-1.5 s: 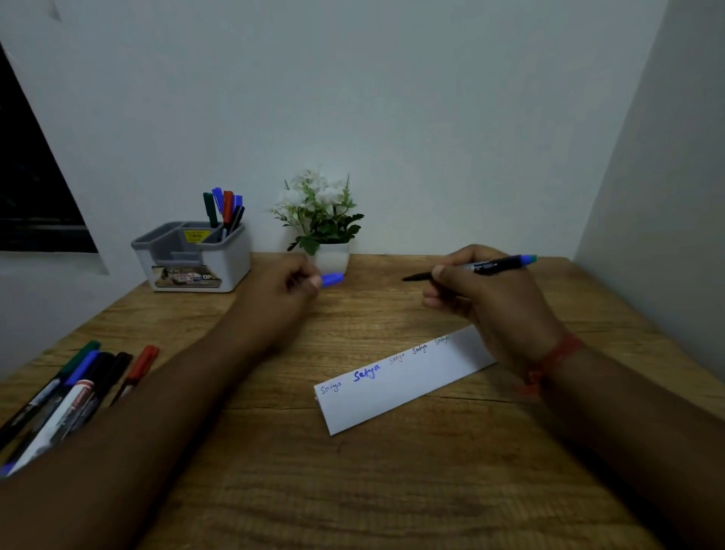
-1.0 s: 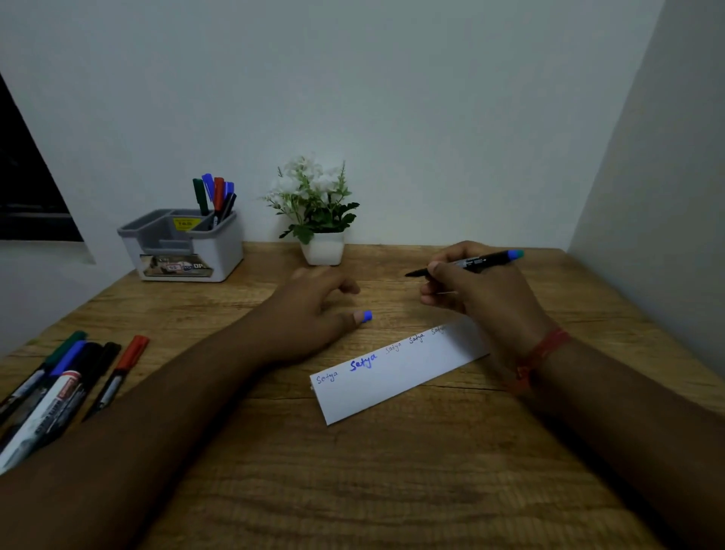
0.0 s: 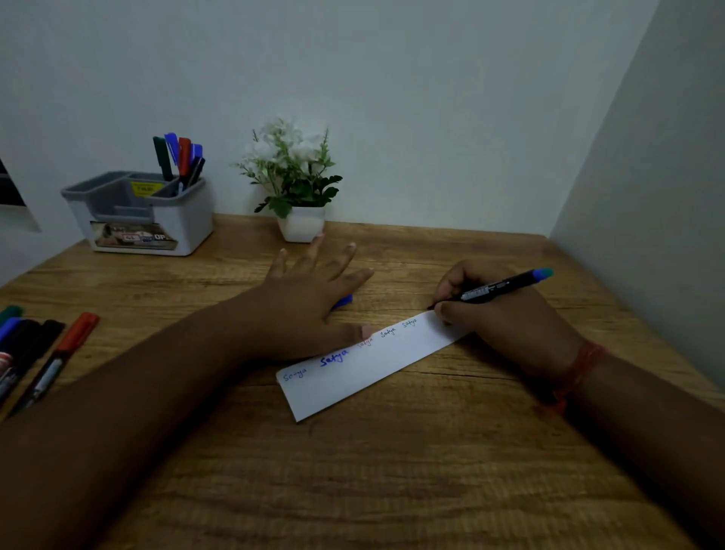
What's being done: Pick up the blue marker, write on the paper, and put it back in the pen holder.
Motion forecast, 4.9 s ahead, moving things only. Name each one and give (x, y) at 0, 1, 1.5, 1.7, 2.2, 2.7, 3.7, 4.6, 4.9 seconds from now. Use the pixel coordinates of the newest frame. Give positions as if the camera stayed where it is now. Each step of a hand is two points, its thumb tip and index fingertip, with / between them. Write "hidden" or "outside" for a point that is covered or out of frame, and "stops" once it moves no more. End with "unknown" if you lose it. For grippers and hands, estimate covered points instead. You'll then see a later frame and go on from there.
blue marker: (494, 288) (493, 286) (492, 286) (492, 286) (492, 286) (496, 284) (534, 268) (483, 282) (472, 285)
blue marker cap: (342, 302) (342, 302) (342, 302) (342, 302) (342, 302) (342, 302) (342, 300) (370, 279) (381, 287)
left hand: (371, 332)/(372, 266) (370, 334)/(370, 259) (371, 333)/(370, 260) (370, 334)/(370, 260) (369, 334)/(371, 260) (369, 335)/(370, 260) (342, 296)/(342, 265) (375, 287)/(376, 275) (384, 294)/(385, 282)
right hand: (440, 306)/(439, 301) (440, 311)/(442, 311) (441, 308)/(444, 309) (444, 309)/(446, 308) (447, 308)/(448, 307) (448, 306)/(447, 306) (479, 267)/(474, 253) (449, 288)/(438, 270) (441, 294)/(444, 279)

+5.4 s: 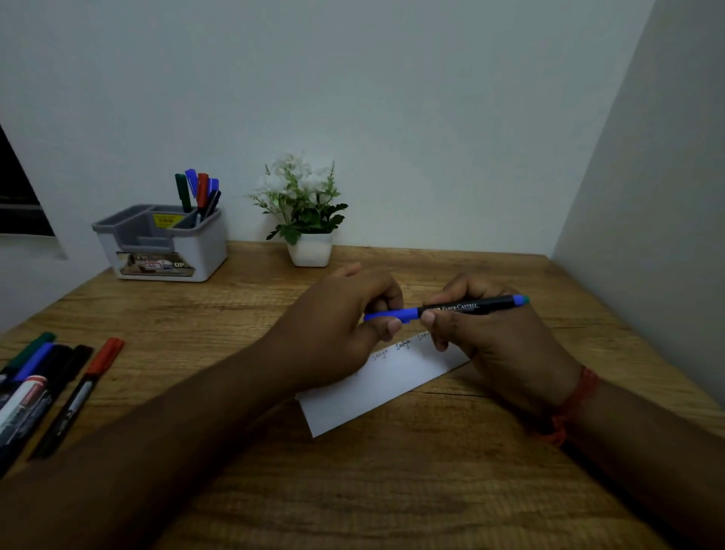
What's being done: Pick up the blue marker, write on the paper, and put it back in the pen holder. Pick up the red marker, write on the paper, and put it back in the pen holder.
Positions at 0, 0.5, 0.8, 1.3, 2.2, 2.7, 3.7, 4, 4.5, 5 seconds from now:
blue marker: (459, 307) (434, 269) (327, 231) (157, 207) (177, 206) stops
blue marker cap: (393, 315) (378, 287) (288, 270) (175, 186) stops
red marker: (77, 399) (77, 399) (77, 399) (77, 399) (77, 399) (77, 399) (377, 263) (418, 284) (457, 267) (429, 289)
red marker cap: (104, 357) (104, 357) (104, 357) (104, 357) (104, 357) (104, 357) (335, 261) (364, 301) (331, 290) (329, 327)
left hand: (398, 321)/(397, 314) (340, 297)/(333, 222) (203, 282)/(201, 213) (125, 293)/(121, 236) (125, 290)/(136, 276) (131, 333)/(96, 342) (320, 252)/(327, 256) (357, 298)/(360, 308) (325, 281)/(321, 290) (338, 341)/(326, 277)
right hand: (427, 318)/(427, 311) (408, 259)/(397, 274) (306, 225)/(298, 238) (175, 158)/(172, 165) (136, 161)/(140, 145) (219, 303)/(242, 285) (395, 269)/(397, 264) (373, 294)/(378, 293) (421, 268)/(421, 268) (394, 298)/(386, 291)

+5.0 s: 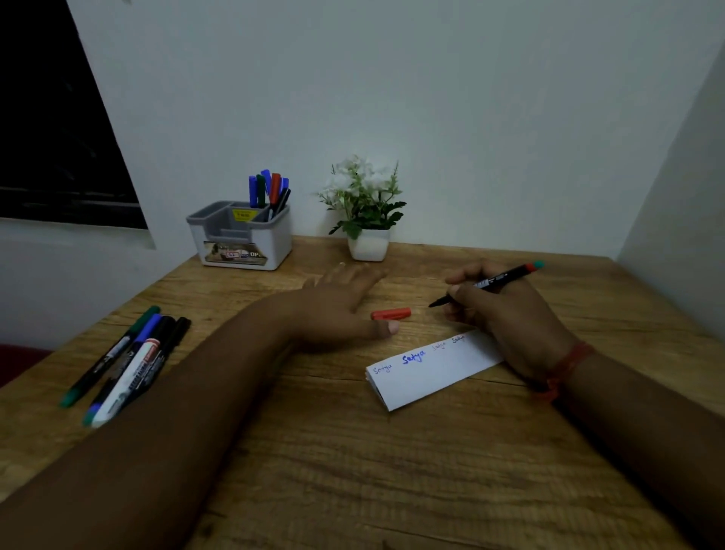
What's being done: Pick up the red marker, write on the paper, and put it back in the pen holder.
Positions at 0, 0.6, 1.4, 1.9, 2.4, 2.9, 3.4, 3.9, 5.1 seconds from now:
red marker: (491, 282) (493, 281) (474, 365) (470, 365) (471, 363) (473, 362) (475, 359) (477, 353) (520, 287)
left hand: (401, 328)/(387, 270) (403, 366)/(401, 288) (405, 362)/(409, 280) (404, 363)/(408, 279) (402, 363)/(408, 280) (404, 364)/(409, 280) (403, 364)/(409, 280) (404, 364)/(408, 279) (403, 313)/(407, 305)
right hand: (453, 291)/(446, 284) (454, 286)/(446, 283) (401, 392)/(404, 387) (400, 397)/(402, 393) (400, 393)/(404, 389) (401, 391)/(406, 387) (405, 391)/(408, 387) (407, 384)/(411, 382) (471, 292)/(474, 280)

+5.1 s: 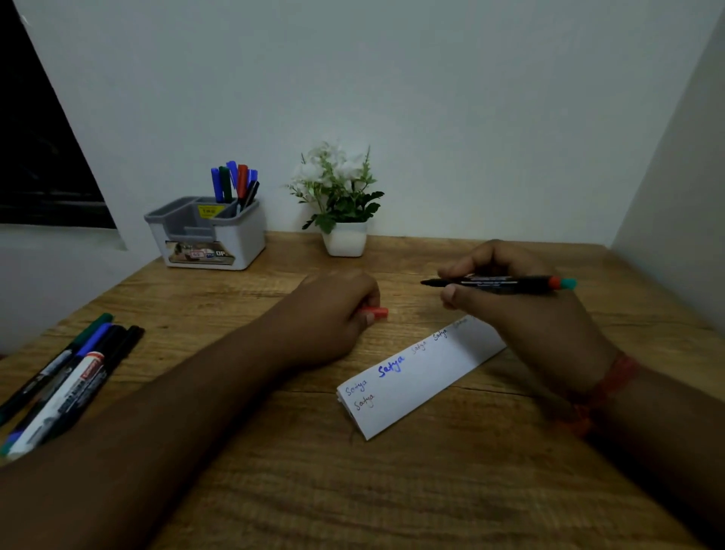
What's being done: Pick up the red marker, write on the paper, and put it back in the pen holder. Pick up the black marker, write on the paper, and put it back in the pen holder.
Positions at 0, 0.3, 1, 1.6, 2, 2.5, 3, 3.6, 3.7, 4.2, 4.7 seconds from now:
red marker: (501, 284) (495, 281) (488, 288) (469, 294) (469, 265) (343, 235) (211, 163) (209, 195) stops
red marker cap: (375, 313) (378, 280) (384, 293) (400, 301) (415, 293) (352, 277) (281, 229) (218, 186) (209, 180) stops
black marker: (93, 384) (93, 384) (93, 384) (93, 384) (93, 384) (93, 384) (93, 384) (93, 384) (93, 384) (93, 384) (110, 367)
black marker cap: (126, 344) (126, 344) (126, 344) (126, 344) (126, 344) (126, 344) (126, 344) (126, 344) (126, 344) (126, 344) (161, 321)
left hand: (379, 313)/(383, 305) (376, 289)/(385, 277) (390, 300)/(396, 288) (399, 307)/(408, 298) (402, 294)/(408, 277) (271, 254)/(264, 199) (147, 278)/(152, 223) (150, 288)/(160, 242) (157, 291)/(167, 258) (160, 321)/(133, 327) (210, 275)/(185, 285)
right hand: (448, 290)/(451, 277) (459, 277)/(446, 273) (451, 285)/(441, 284) (428, 298)/(436, 299) (444, 262)/(438, 272) (329, 247)/(332, 236) (223, 158)/(222, 155) (199, 177)/(193, 164) (182, 169)/(170, 141) (258, 305)/(257, 274) (312, 365)/(299, 335)

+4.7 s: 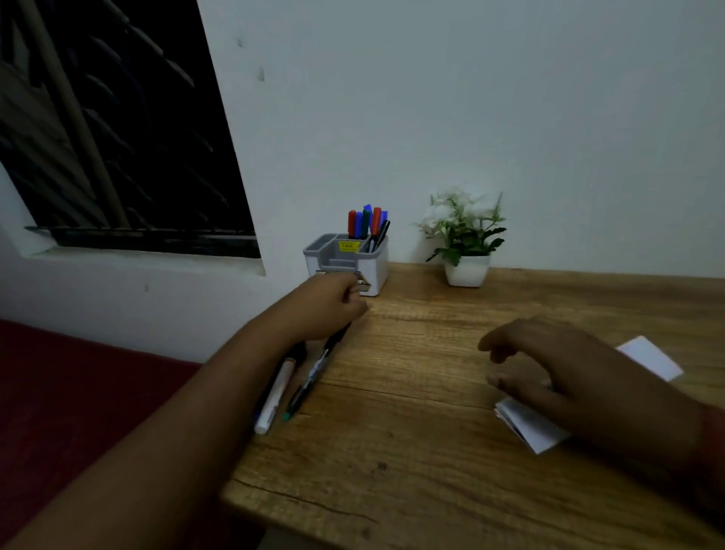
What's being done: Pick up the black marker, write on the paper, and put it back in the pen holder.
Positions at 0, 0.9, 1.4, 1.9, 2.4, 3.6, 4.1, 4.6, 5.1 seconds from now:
black marker: (316, 369) (580, 291) (590, 314) (650, 284) (625, 301) (652, 391) (654, 396) (642, 399) (644, 394)
black marker cap: (336, 336) (515, 302) (519, 323) (503, 313) (498, 334) hidden hidden hidden hidden
left hand: (368, 300)/(351, 308) (513, 295)/(512, 303) (517, 331)/(516, 321) (504, 312)/(502, 308) (510, 335)/(495, 331) (549, 375)/(530, 311) unknown
right hand: (499, 379)/(473, 354) (564, 279)/(570, 289) (534, 313)/(544, 319) (597, 286)/(607, 297) (570, 301)/(563, 306) (564, 411)/(571, 403) (558, 414)/(560, 418) (550, 416)/(555, 411) (561, 419)/(569, 412)

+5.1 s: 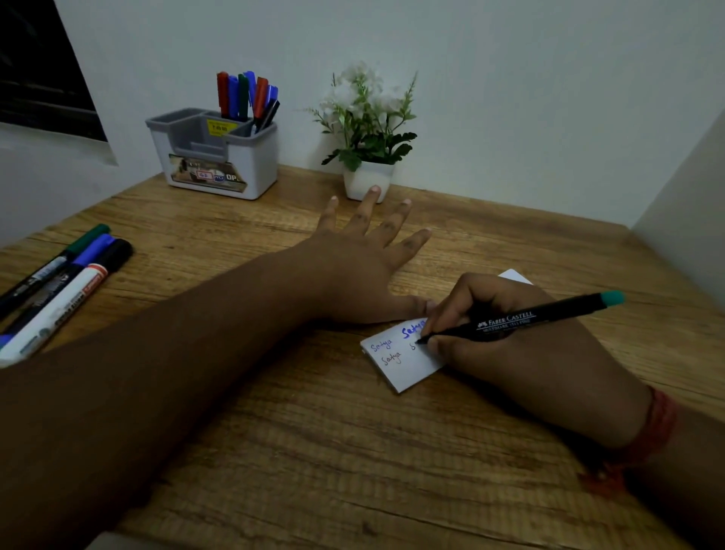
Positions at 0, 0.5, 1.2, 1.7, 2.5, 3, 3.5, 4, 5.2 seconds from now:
black marker: (519, 319) (520, 315) (530, 315) (526, 310) (581, 278) (587, 209) (588, 223) (568, 233) (496, 211)
black marker cap: hidden hidden hidden hidden (386, 253) (393, 255) (432, 228) (441, 234) (476, 255)
left hand: (434, 302)/(431, 225) (435, 303)/(433, 223) (435, 304)/(434, 223) (435, 305)/(432, 222) (411, 264)/(415, 191) (396, 257)/(393, 250) (429, 239)/(438, 219) (442, 245)/(451, 229) (423, 254)/(420, 176)
right hand: (430, 346)/(438, 338) (431, 342)/(440, 337) (439, 344)/(447, 341) (437, 339)/(446, 335) (470, 275)/(482, 272) (515, 213)/(514, 201) (530, 219)/(524, 211) (515, 235)/(515, 230) (487, 199)/(468, 225)

